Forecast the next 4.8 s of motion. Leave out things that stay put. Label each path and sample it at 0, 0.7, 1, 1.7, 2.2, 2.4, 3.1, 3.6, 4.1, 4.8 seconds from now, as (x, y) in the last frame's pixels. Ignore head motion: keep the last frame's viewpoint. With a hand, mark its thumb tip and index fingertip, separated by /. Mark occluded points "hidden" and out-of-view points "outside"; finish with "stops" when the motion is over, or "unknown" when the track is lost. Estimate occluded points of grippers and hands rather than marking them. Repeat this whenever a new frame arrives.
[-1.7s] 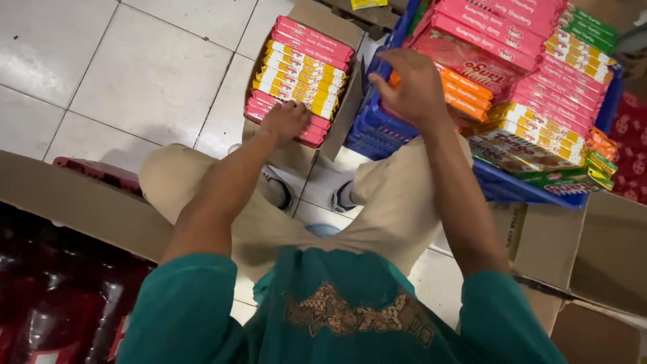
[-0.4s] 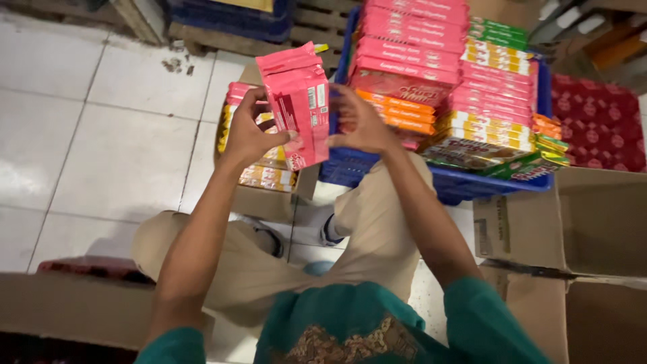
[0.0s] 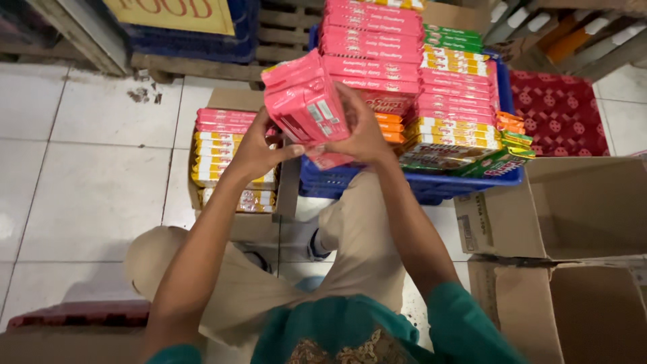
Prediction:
pink wafer pack bundle: (306, 109) (366, 109) (365, 110) (380, 109) stops
yellow and white wafer pack bundle: (222, 172) (222, 172) (222, 172) (237, 172) (236, 180) (233, 177) (341, 116) (515, 20) (466, 13) (471, 12)
left hand: (306, 153)/(287, 108) (267, 155)/(260, 125) (264, 156)/(258, 129) (246, 189)/(249, 162) (248, 184)/(251, 167) (245, 192)/(239, 162) (344, 156)/(319, 110) (350, 160)/(314, 125) (348, 166)/(317, 127) (344, 169)/(309, 133)
right hand: (320, 151)/(335, 81) (373, 135)/(367, 89) (362, 141)/(364, 86) (297, 180)/(291, 167) (303, 182)/(298, 170) (308, 178)/(303, 162) (360, 158)/(373, 81) (506, 46)/outside (474, 33)/outside (419, 20)/outside

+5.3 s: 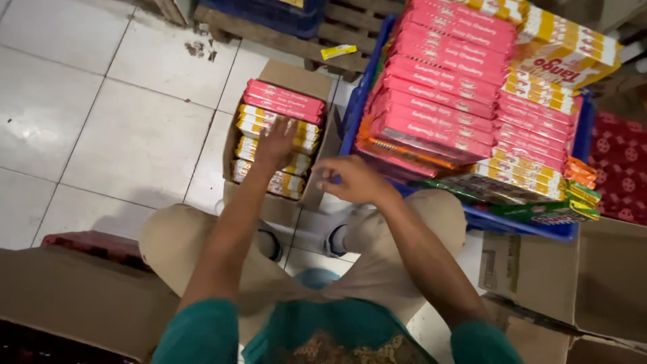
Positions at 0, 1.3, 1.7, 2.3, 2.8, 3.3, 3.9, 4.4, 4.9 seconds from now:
yellow and white wafer pack bundle: (278, 129) (364, 131) (596, 102) (565, 65) (560, 67) stops
pink wafer pack bundle: (284, 101) (284, 101) (284, 101) (284, 101) (284, 101) (284, 101) (282, 102) (293, 75) (361, 121)
left hand: (289, 146)/(298, 123) (355, 180)/(344, 130) (365, 163)/(369, 156) (363, 167)/(365, 165) (362, 167)/(363, 167) (337, 125)/(340, 121) (298, 107)/(300, 93) (296, 94)/(275, 67) (371, 148)/(355, 97)
right hand: (320, 187)/(312, 168) (374, 184)/(403, 113) (580, 155)/outside (559, 87)/(575, 38) (527, 92)/(553, 33) (363, 133)/(355, 114) (315, 165)/(315, 158) (317, 164)/(308, 133) (358, 161)/(404, 71)

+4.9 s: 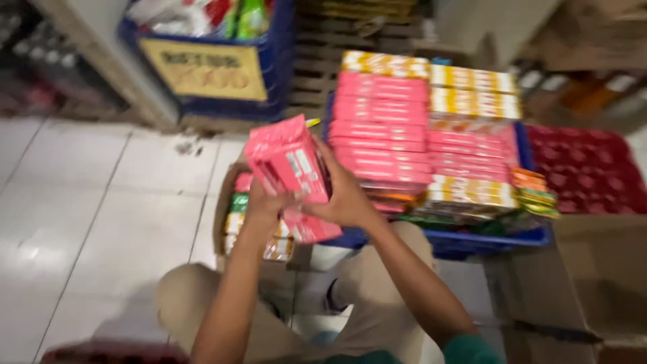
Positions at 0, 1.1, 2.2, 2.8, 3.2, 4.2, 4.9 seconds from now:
pink wafer pack bundle: (293, 177) (464, 129) (467, 131) (464, 120) stops
yellow and white wafer pack bundle: (261, 248) (261, 248) (261, 248) (261, 248) (242, 247) (242, 247) (255, 240)
left hand: (308, 196)/(290, 161) (327, 221)/(328, 217) (327, 222)/(326, 217) (288, 223)/(289, 222) (277, 247)/(280, 248) (279, 245)/(280, 240) (272, 254)/(264, 225)
right hand: (298, 209)/(314, 134) (456, 141)/(456, 110) (438, 156)/(446, 105) (296, 216)/(310, 219) (290, 234)/(282, 224) stops

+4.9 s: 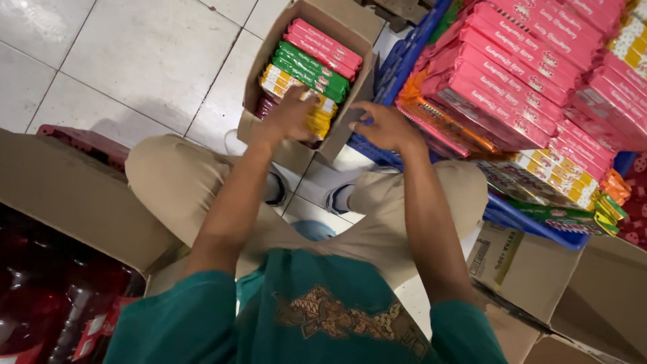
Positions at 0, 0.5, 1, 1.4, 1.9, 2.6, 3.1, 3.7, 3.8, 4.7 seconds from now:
yellow and white wafer pack bundle: (301, 114) (304, 105) (424, 114) outside (600, 133) (612, 130) (624, 134) stops
yellow and white wafer pack bundle: (283, 85) (283, 85) (283, 85) (283, 85) (283, 85) (283, 85) (283, 85) (296, 103) (297, 101) (400, 73)
left hand: (314, 138)/(317, 102) (307, 132)/(316, 94) (423, 156)/(479, 89) (420, 142)/(434, 126) (389, 146)/(397, 129) (381, 150)/(398, 130) (336, 103)/(336, 91) (307, 117)/(315, 96) (315, 103)/(315, 97) (399, 114)/(394, 37)
right hand: (353, 128)/(348, 109) (358, 134)/(355, 106) (421, 158)/(480, 78) outside (592, 160)/(642, 113) (611, 127)/outside (400, 118)/(400, 113) (371, 125)/(371, 113) (369, 125)/(368, 112) (378, 128)/(447, 32)

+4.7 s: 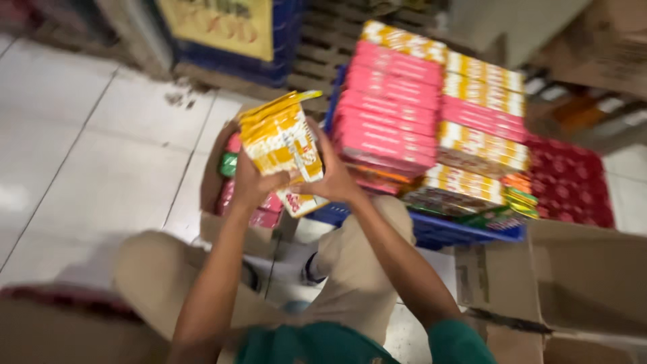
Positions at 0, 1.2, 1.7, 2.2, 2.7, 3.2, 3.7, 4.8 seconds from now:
yellow and white wafer pack bundle: (283, 152) (478, 169) (472, 164) (479, 170) stops
green wafer pack bundle: (231, 165) (231, 165) (231, 165) (231, 165) (248, 176) (251, 178) (259, 137) (608, 182)
left hand: (295, 178)/(272, 131) (317, 211)/(326, 190) (316, 214)/(325, 188) (296, 183)/(305, 171) (256, 183)/(261, 170) (264, 173)/(261, 169) (259, 147)/(241, 122) (398, 224)/(407, 213)
right hand: (283, 193)/(303, 119) (471, 186)/(481, 152) (459, 184)/(472, 143) (425, 159)/(431, 162) (293, 210)/(286, 199) (291, 205)/(291, 193) (296, 194)/(296, 161) (603, 187)/(644, 171)

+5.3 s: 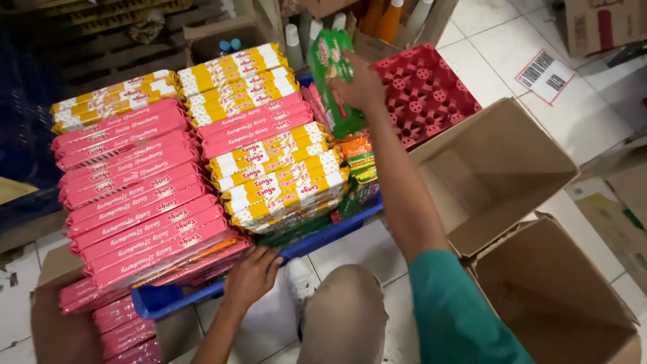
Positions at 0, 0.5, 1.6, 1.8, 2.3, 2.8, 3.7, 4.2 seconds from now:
green wafer pack bundle: (337, 83) (310, 72) (324, 107) stops
pink wafer pack bundle: (86, 294) (86, 294) (86, 294) (86, 294) (87, 297) (94, 297) (155, 312) (378, 100)
left hand: (280, 260)/(279, 248) (278, 261)/(278, 248) (273, 269)/(273, 261) (218, 317)/(221, 305) (104, 310)/(104, 282) (122, 296)/(111, 276) (100, 329)/(100, 286) (209, 286)/(213, 281)
right hand: (329, 76)/(341, 47) (305, 89)/(313, 66) (208, 247)/(198, 251) (131, 339)/(128, 340) (132, 325)/(136, 315) (131, 320)/(134, 315) (194, 322)/(194, 241) (386, 107)/(409, 65)

